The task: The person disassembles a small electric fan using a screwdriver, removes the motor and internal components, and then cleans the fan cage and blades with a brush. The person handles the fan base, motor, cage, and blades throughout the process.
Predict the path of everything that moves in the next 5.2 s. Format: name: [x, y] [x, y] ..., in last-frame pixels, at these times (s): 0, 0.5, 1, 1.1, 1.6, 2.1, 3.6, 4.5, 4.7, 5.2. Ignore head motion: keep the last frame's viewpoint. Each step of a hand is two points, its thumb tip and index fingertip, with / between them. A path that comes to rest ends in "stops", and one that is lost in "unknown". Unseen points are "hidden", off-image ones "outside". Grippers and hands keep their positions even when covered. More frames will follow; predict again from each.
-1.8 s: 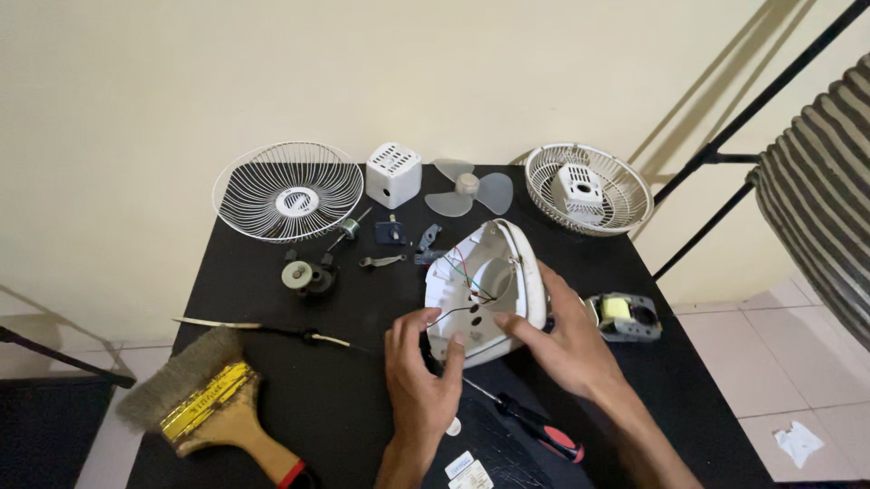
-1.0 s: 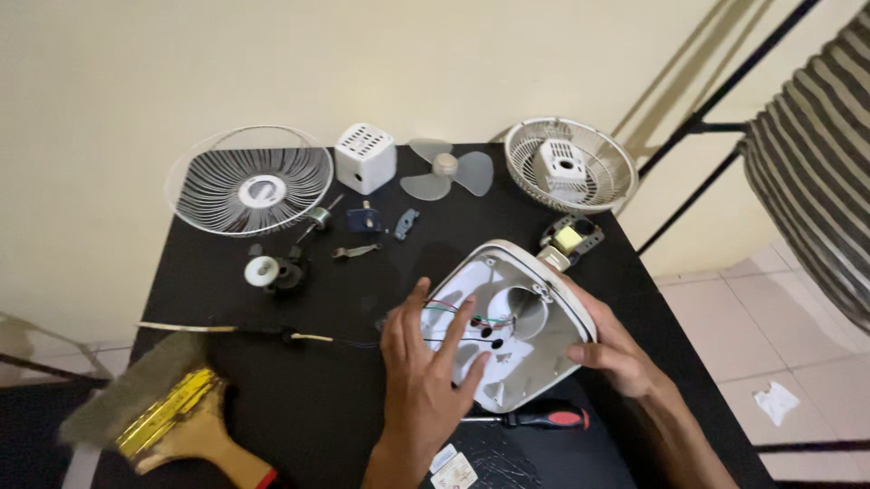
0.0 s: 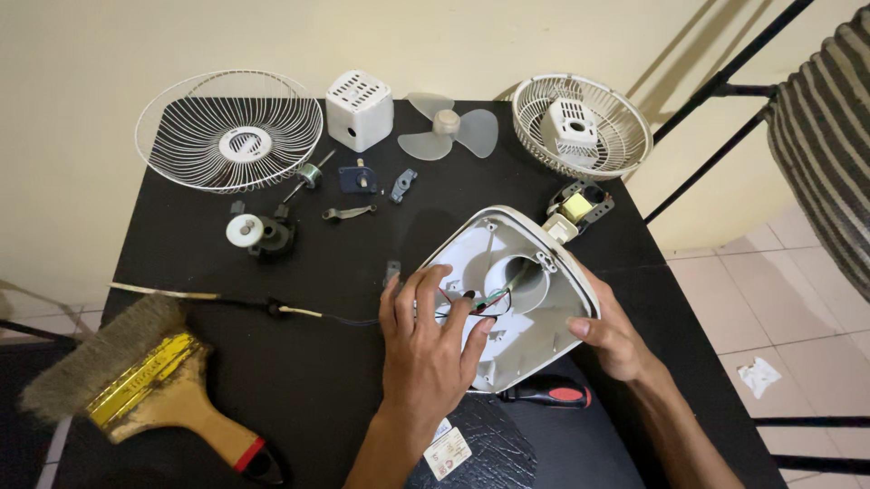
white plastic fan base: [506, 299] [502, 297] [500, 308] [500, 308] [500, 312] [499, 309] [524, 315] stops
push-button switch block with wires: [391, 281] [383, 304] [383, 312] [382, 312] [390, 334] [434, 390] [433, 403] [487, 377] [505, 364] [499, 339]
left hand: [491, 324]/[465, 311] [484, 319]/[480, 309] [487, 326]/[484, 314] [486, 324]/[482, 316] [497, 338]/[482, 322] [450, 328]/[444, 318] [438, 311]/[458, 309] [498, 433]/[467, 312] [516, 408]/[480, 326] [471, 361]/[462, 317]
right hand: [576, 330]/[539, 253] [572, 324]/[539, 253] [567, 331]/[539, 253] [565, 329]/[539, 251] [569, 330]/[538, 250] [564, 330]/[535, 251] [428, 435]/[451, 371] [487, 404]/[500, 345] [502, 397]/[521, 334] [519, 366]/[540, 337]

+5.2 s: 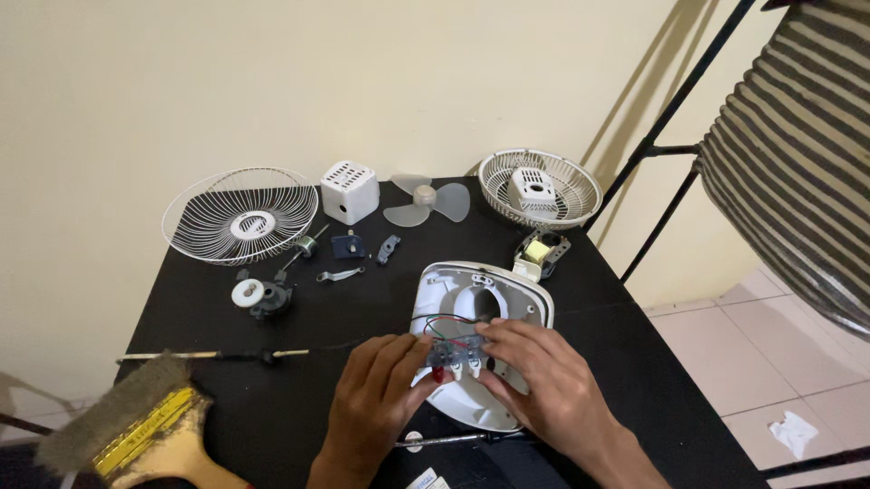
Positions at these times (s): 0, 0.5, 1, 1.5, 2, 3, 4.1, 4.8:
left hand: [441, 384]/[425, 339] [448, 382]/[428, 347] [451, 385]/[425, 353] [451, 383]/[423, 358] [451, 389]/[418, 356] [456, 398]/[414, 356] [457, 408]/[418, 351] [449, 393]/[417, 354]
right hand: [478, 379]/[488, 347] [478, 376]/[487, 347] [475, 389]/[484, 353] [472, 389]/[477, 351] [475, 391]/[475, 350] [472, 393]/[471, 345] [465, 393]/[472, 339] [469, 394]/[475, 332]

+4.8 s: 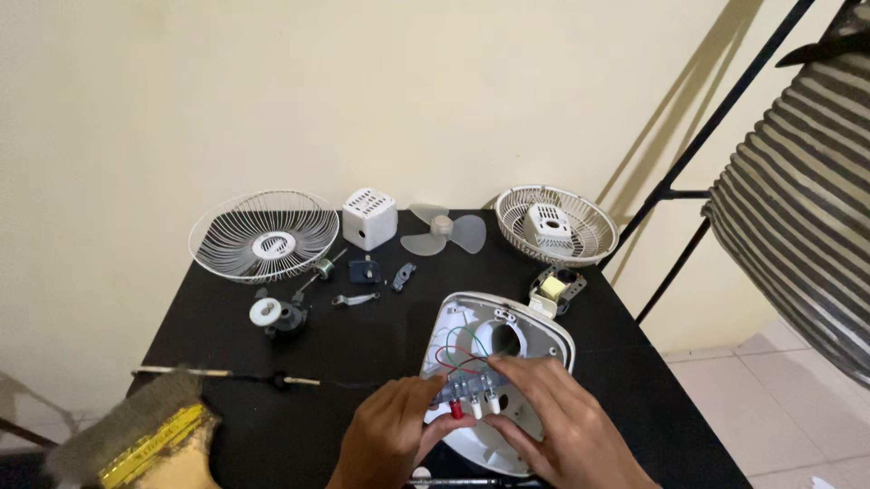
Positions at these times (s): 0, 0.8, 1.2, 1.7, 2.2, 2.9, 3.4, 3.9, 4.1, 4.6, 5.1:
push-button switch block with wires: [470, 391] [467, 398] [465, 397] [469, 394] [464, 393] [465, 391] [462, 388] [461, 383] [459, 383] [461, 391] [448, 407]
left hand: [469, 425]/[438, 382] [473, 427]/[438, 380] [472, 422]/[435, 378] [461, 422]/[437, 376] [469, 429]/[435, 377] [464, 419]/[440, 375] [463, 423]/[436, 373] [455, 409]/[433, 374] [453, 408]/[432, 367] [457, 419]/[432, 381] [446, 423]/[435, 386]
right hand: [490, 428]/[499, 364] [496, 424]/[497, 378] [495, 426]/[491, 376] [497, 417]/[496, 368] [492, 421]/[492, 368] [489, 417]/[493, 373] [492, 418]/[491, 366] [492, 415]/[492, 359] [484, 414]/[487, 359] [542, 402]/[597, 340] [536, 403]/[579, 340]

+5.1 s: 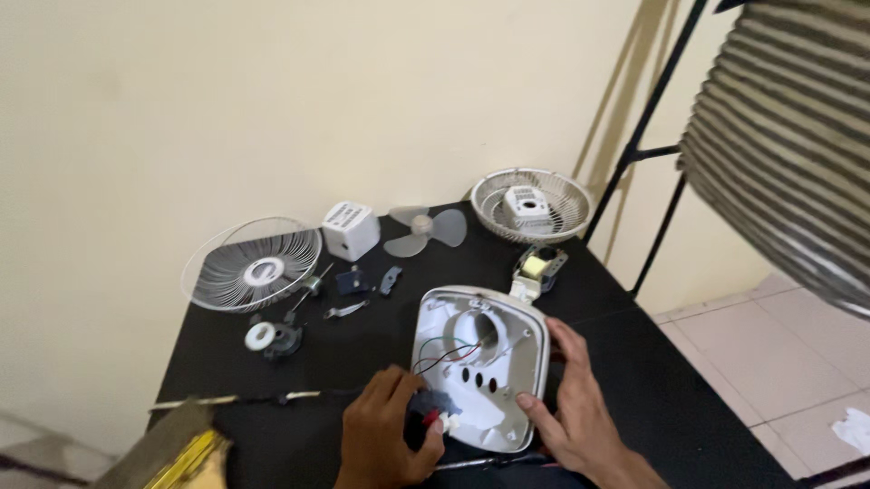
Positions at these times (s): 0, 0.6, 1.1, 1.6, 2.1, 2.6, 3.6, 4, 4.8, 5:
white plastic fan base: [481, 368] [478, 370] [478, 370] [480, 370] [479, 369] [482, 369] [453, 369] [432, 362] stops
wide paintbrush with wooden handle: [188, 465] [188, 465] outside outside [220, 470] [255, 463] [269, 420] [276, 423] [461, 387] [555, 381]
left hand: [435, 423]/[421, 389] [386, 384]/[371, 375] [263, 421]/[186, 412] [251, 441]/[187, 421] [261, 423]/[210, 407] [273, 400]/[229, 381] [272, 385]/[229, 377] [246, 384]/[201, 381] [381, 354]/[401, 337] [484, 322]/[465, 304]
right hand: [518, 389]/[553, 320] [513, 401]/[557, 331] [491, 424]/[514, 347] [489, 426]/[512, 352] [496, 413]/[533, 337] [515, 402]/[553, 330] [486, 443]/[513, 330] [494, 418]/[542, 325] [473, 462]/[481, 415] [512, 411]/[523, 355]

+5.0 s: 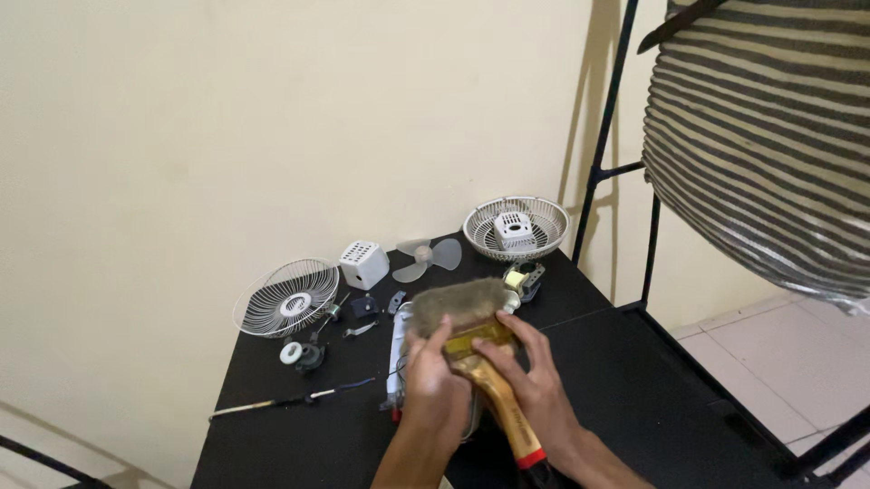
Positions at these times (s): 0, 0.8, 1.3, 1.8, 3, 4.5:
wide paintbrush with wooden handle: [477, 346] [621, 288] [619, 294] [620, 292] [611, 282] [627, 246]
white fan cage with motor cover: [515, 228] [515, 228] [515, 228] [514, 231] [500, 180] [555, 263]
left hand: [441, 314]/[433, 304] [567, 258]/[529, 253] [496, 241]/[469, 240] [501, 251]/[465, 258] [466, 204]/[471, 195] [534, 306]/[510, 277]
right hand: [478, 391]/[476, 340] [628, 279]/[618, 281] [630, 277]/[614, 295] [634, 279]/[616, 287] [621, 271]/[616, 277] [624, 257]/[646, 216]

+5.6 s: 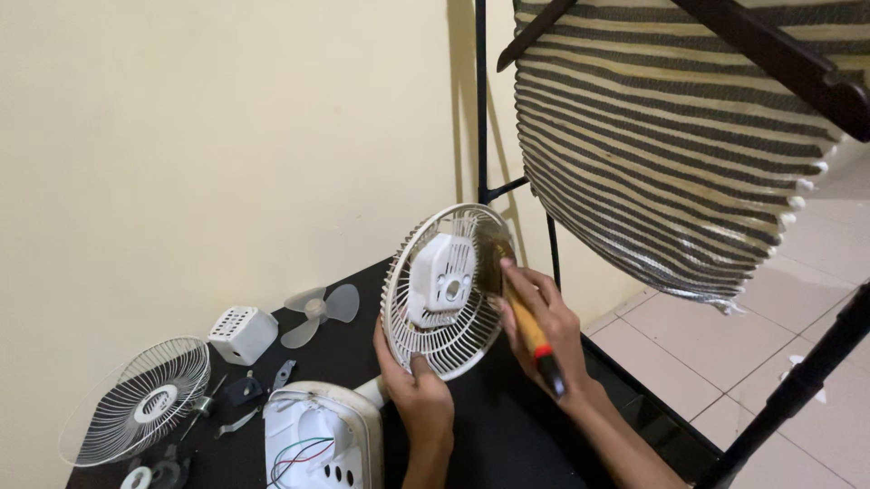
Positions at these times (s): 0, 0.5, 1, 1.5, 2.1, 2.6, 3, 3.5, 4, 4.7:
wide paintbrush with wooden handle: [511, 292] [489, 309] [473, 329] [507, 277] [465, 325] [482, 357] [510, 324] [464, 353] [458, 325] [508, 284]
white fan cage with motor cover: [447, 289] [440, 303] [413, 293] [459, 308] [488, 310] [488, 321] [449, 301] [449, 302] [451, 307] [447, 318]
left hand: [418, 357]/[384, 312] [413, 364]/[382, 317] [383, 347]/[359, 323] [411, 344]/[397, 321] [400, 336]/[421, 320] [407, 334]/[409, 305] [387, 331]/[375, 303] [377, 333]/[371, 304] [386, 336]/[378, 307] [376, 342]/[378, 312]
right hand: [498, 299]/[505, 258] [479, 326]/[476, 277] [493, 308]/[475, 297] [519, 286]/[545, 247] [475, 323]/[464, 283] [498, 378]/[456, 346] [534, 383]/[487, 334] [463, 374]/[446, 365] [462, 335]/[451, 314] [506, 294]/[503, 276]

